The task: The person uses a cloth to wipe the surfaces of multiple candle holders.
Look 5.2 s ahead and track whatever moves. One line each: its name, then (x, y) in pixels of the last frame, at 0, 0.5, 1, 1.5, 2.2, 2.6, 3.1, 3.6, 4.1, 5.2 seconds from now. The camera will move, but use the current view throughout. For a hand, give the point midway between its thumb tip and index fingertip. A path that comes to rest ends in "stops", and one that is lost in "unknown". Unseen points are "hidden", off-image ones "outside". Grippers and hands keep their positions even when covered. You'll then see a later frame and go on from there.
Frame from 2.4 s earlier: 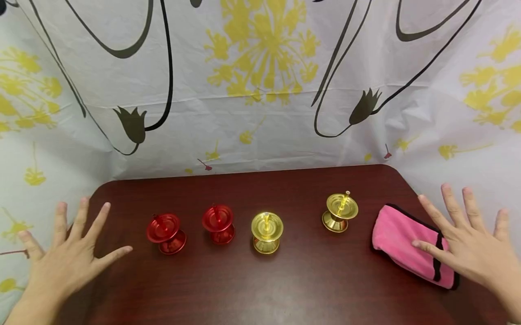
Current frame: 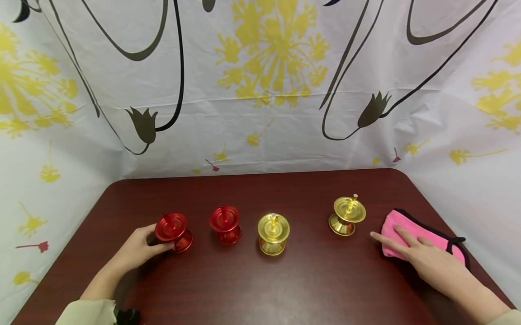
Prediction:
red metal candle holder: (174, 232) (175, 232) (178, 233) (181, 232) (189, 235) (205, 239) (218, 238) (227, 237) (257, 235) (263, 235)
pink cloth with black trim: (412, 239) (412, 238) (415, 250) (411, 249) (394, 243) (382, 244) (365, 241) (342, 232) (314, 221) (294, 224)
left hand: (179, 237) (180, 238) (184, 240) (186, 236) (196, 239) (212, 245) (223, 243) (234, 243) (263, 238) (271, 235)

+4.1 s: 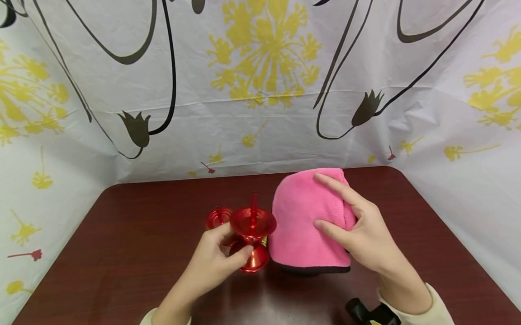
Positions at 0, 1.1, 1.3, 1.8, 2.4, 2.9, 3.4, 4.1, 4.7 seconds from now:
red metal candle holder: (253, 237) (259, 237) (260, 238) (255, 242) (264, 244) (256, 237) (254, 235) (245, 234) (243, 229)
pink cloth with black trim: (309, 221) (288, 225) (294, 227) (302, 235) (312, 224) (303, 232) (309, 238) (305, 247) (289, 230)
left hand: (258, 240) (266, 236) (264, 238) (261, 240) (270, 245) (261, 237) (260, 237) (251, 237) (248, 232)
right hand: (321, 200) (293, 210) (297, 208) (292, 219) (313, 198) (295, 214) (294, 227) (293, 241) (281, 233)

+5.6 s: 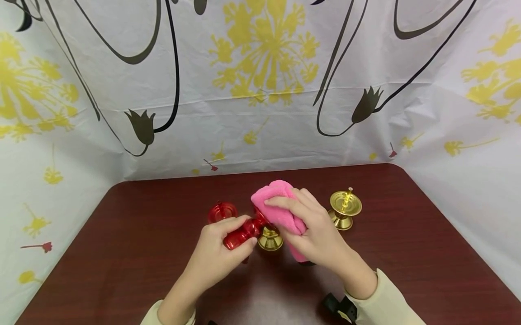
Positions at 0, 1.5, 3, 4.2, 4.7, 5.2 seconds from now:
red metal candle holder: (253, 227) (256, 226) (253, 225) (252, 230) (257, 246) (249, 225)
pink cloth with black trim: (282, 213) (281, 208) (307, 207) (298, 222) (299, 230) (289, 225)
left hand: (260, 230) (262, 230) (257, 226) (258, 230) (260, 246) (256, 227)
right hand: (276, 215) (278, 212) (310, 185) (293, 211) (295, 221) (284, 207)

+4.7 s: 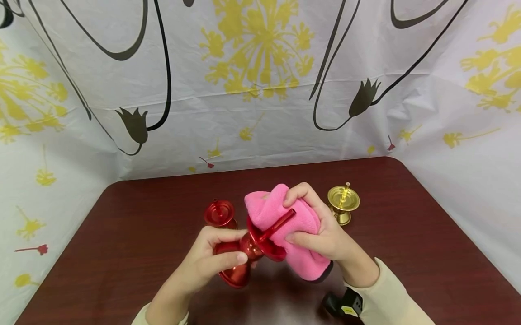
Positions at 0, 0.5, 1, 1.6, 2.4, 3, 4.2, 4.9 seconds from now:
red metal candle holder: (252, 246) (244, 224) (246, 221) (249, 227) (248, 225) (242, 220) (241, 214) (238, 208)
pink cloth with black trim: (294, 228) (285, 223) (290, 229) (304, 236) (302, 236) (283, 225) (270, 214) (270, 211)
left hand: (255, 246) (251, 226) (251, 222) (254, 227) (251, 226) (248, 219) (245, 224) (238, 215)
right hand: (290, 219) (279, 205) (283, 206) (292, 217) (289, 222) (280, 215) (273, 219) (272, 215)

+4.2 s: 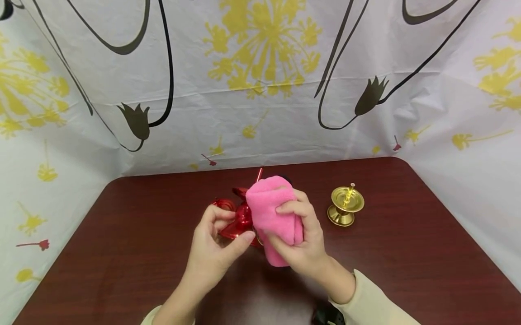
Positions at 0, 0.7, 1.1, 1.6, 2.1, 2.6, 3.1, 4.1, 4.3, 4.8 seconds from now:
red metal candle holder: (244, 215) (241, 209) (246, 216) (245, 215) (244, 213) (245, 218) (244, 225) (239, 225) (236, 226) (231, 229)
pink cloth with black trim: (274, 217) (274, 213) (275, 213) (274, 212) (276, 210) (275, 213) (277, 214) (256, 204) (252, 204) (258, 212)
left hand: (248, 226) (241, 216) (253, 228) (250, 226) (246, 223) (252, 227) (259, 230) (255, 228) (252, 224) (252, 221)
right hand: (277, 222) (276, 217) (275, 221) (277, 218) (280, 222) (274, 221) (271, 222) (245, 202) (245, 207) (253, 222)

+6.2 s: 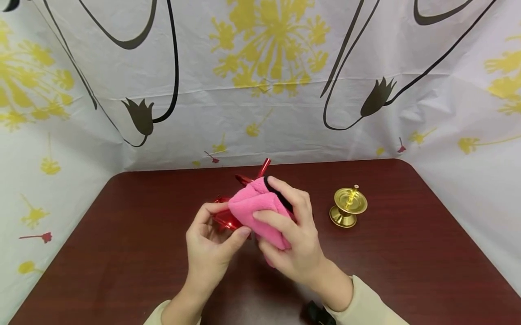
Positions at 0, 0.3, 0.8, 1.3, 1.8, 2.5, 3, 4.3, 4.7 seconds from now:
red metal candle holder: (231, 213) (232, 198) (234, 197) (231, 194) (240, 197) stops
pink cloth with black trim: (263, 213) (268, 217) (269, 221) (271, 222) (275, 219) (275, 218) (273, 217) (270, 227) (271, 223)
right hand: (263, 222) (268, 218) (261, 210) (263, 211) (265, 202) (268, 204) (264, 203) (259, 230) (262, 229)

